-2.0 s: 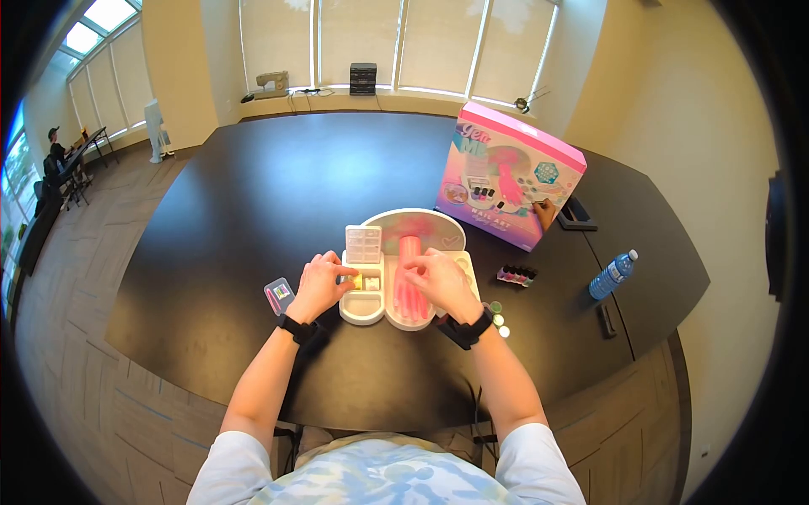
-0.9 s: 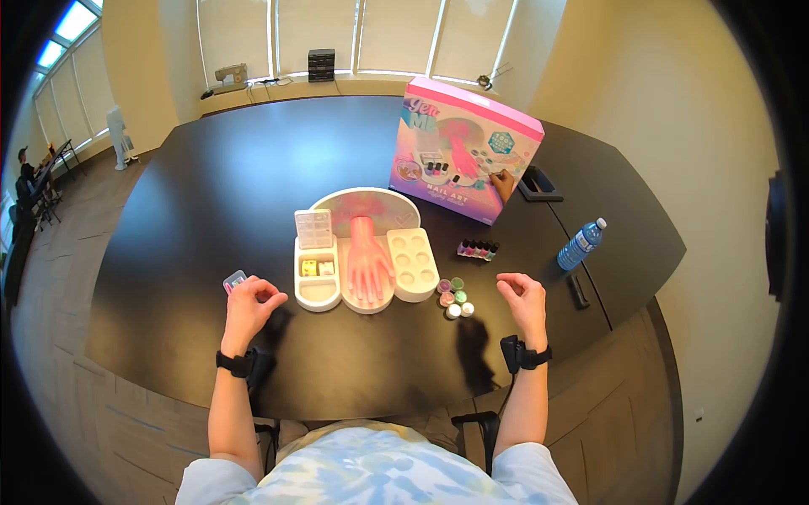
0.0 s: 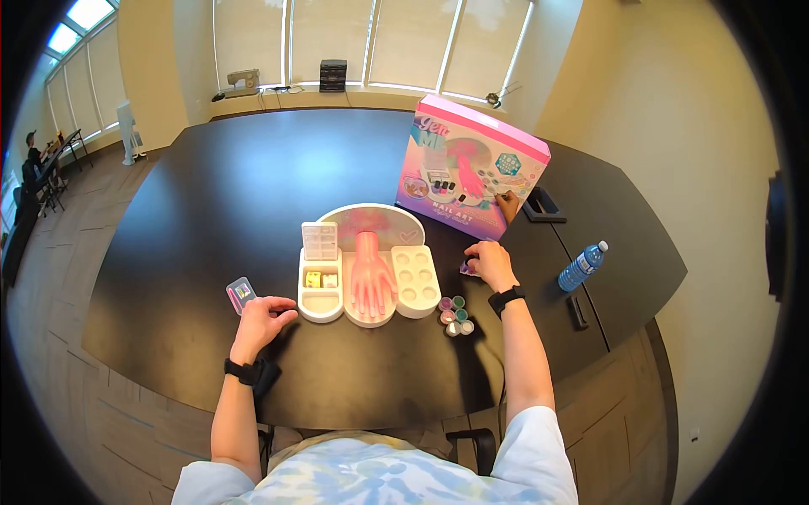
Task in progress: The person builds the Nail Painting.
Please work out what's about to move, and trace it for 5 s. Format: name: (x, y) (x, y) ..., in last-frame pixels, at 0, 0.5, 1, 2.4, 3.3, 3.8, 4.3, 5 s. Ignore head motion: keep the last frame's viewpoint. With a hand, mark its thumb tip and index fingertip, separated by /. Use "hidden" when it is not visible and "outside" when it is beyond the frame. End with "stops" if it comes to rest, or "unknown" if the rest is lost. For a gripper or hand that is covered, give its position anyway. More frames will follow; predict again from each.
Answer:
purple nail polish bottle: (465, 268) (414, 260) (305, 295) stops
bright pink nail polish bottle: (472, 268) (472, 268) (472, 268) (472, 268) (472, 269) (473, 267) (417, 246) (318, 290)
left hand: (293, 309)/(290, 300) (300, 308)/(294, 289) (302, 307)/(297, 290) (304, 304)/(295, 281) (307, 298)/(304, 281) stops
right hand: (472, 260)/(469, 249) (423, 252)/(423, 238) (309, 287)/(304, 278) (371, 242)/(370, 226) (478, 261)/(477, 247) (476, 260)/(473, 251) (425, 240)/(425, 229) (316, 286)/(312, 271)

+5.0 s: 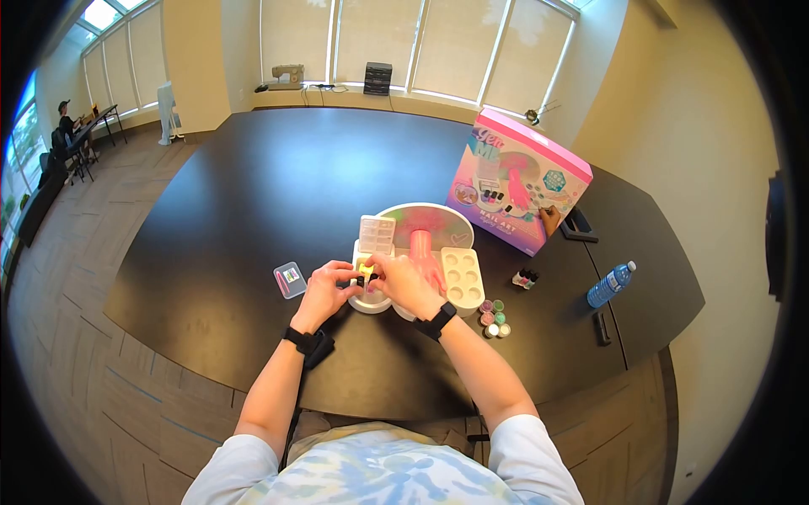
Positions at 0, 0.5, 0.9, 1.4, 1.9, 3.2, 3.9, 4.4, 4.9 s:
pale nail polish bottle: (531, 282) (531, 282) (531, 282) (531, 282) (531, 280) (414, 259) (380, 281) stops
right hand: (372, 276)/(370, 262) (368, 279)/(367, 263) (369, 281)/(367, 267) (374, 275)/(375, 257) (530, 262)/(532, 249) (416, 256)/(416, 235) (380, 282)/(372, 260) (380, 282)/(372, 261) (408, 267)/(410, 241)

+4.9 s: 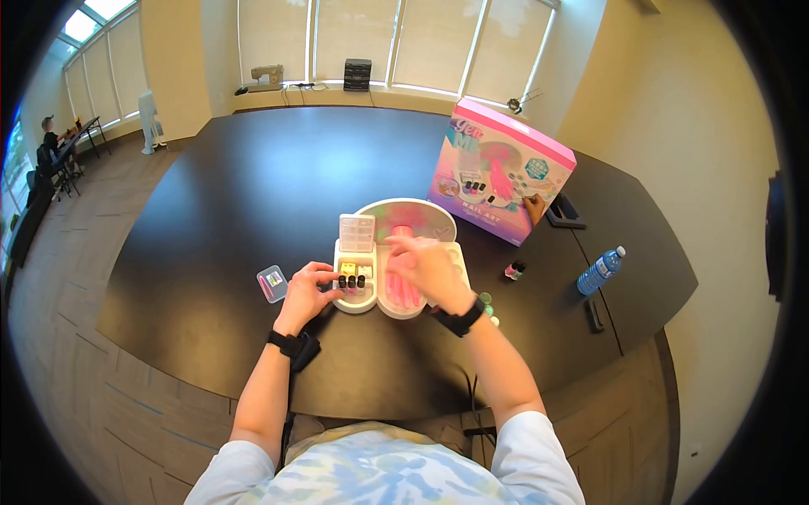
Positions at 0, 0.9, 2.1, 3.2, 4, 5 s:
coral pink nail polish bottle: (511, 269) (511, 269) (382, 310) stops
mint green nail polish bottle: (517, 271) (517, 271) (517, 271) (517, 271) (517, 271) (482, 287)
right hand: (388, 265)/(389, 239) (518, 264)/(519, 252) (386, 308)/(383, 295) (459, 262)/(461, 252) (527, 269)/(535, 248) (490, 280)/(489, 271)

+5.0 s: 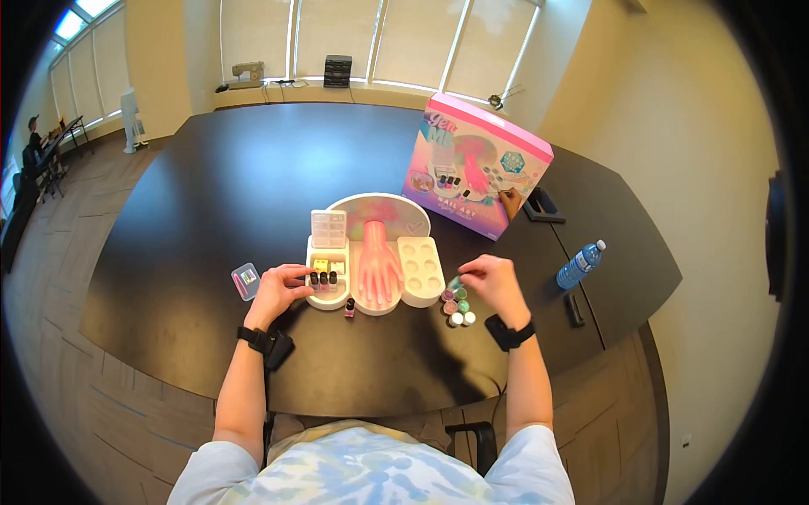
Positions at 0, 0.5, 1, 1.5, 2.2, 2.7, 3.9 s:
mint green nail polish bottle: (456, 282) (406, 312) stops
purple glitter pot: (447, 295) (447, 295) (447, 295) (447, 295) (451, 291) (451, 289) (411, 245)
right hand: (464, 274)/(463, 265) (408, 306)/(406, 301) (454, 276)/(457, 262) (465, 289)/(469, 274) (446, 296)/(451, 283) (449, 293)/(453, 281) (410, 248)/(410, 241)

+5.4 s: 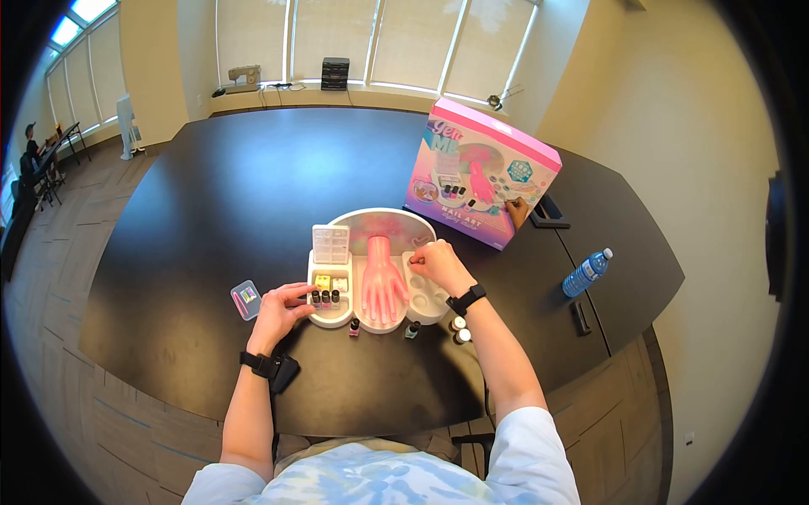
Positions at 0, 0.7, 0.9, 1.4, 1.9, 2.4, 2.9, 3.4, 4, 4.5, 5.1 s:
green glitter pot: (468, 309) (468, 309) (468, 309) (468, 309) (473, 291) (439, 257) (434, 262) stops
right hand: (415, 262)/(414, 256) (478, 274)/(475, 264) (481, 299)/(483, 289) (466, 304)/(475, 295) (466, 297)/(476, 286) (437, 258)/(440, 251) (435, 263)/(434, 253) (438, 263)/(433, 255) (451, 264)/(446, 250) (480, 303)/(483, 288) (458, 324)/(462, 304)

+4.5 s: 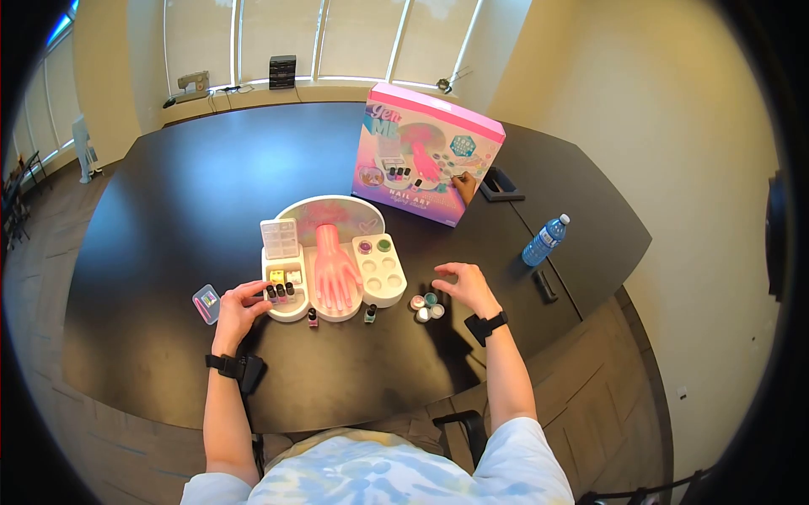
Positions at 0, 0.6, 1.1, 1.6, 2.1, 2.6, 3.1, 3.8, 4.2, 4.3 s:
pink glitter pot: (417, 302) (417, 302) (420, 296) (400, 264) (370, 264) stops
right hand: (435, 280)/(438, 266) (417, 304)/(418, 284) (419, 294)/(423, 286) (395, 262)/(401, 259) (369, 262)/(372, 258) (370, 264)/(370, 260) (370, 265)/(371, 261) (434, 280)/(432, 261) (438, 297)/(438, 282) (431, 297)/(436, 284)

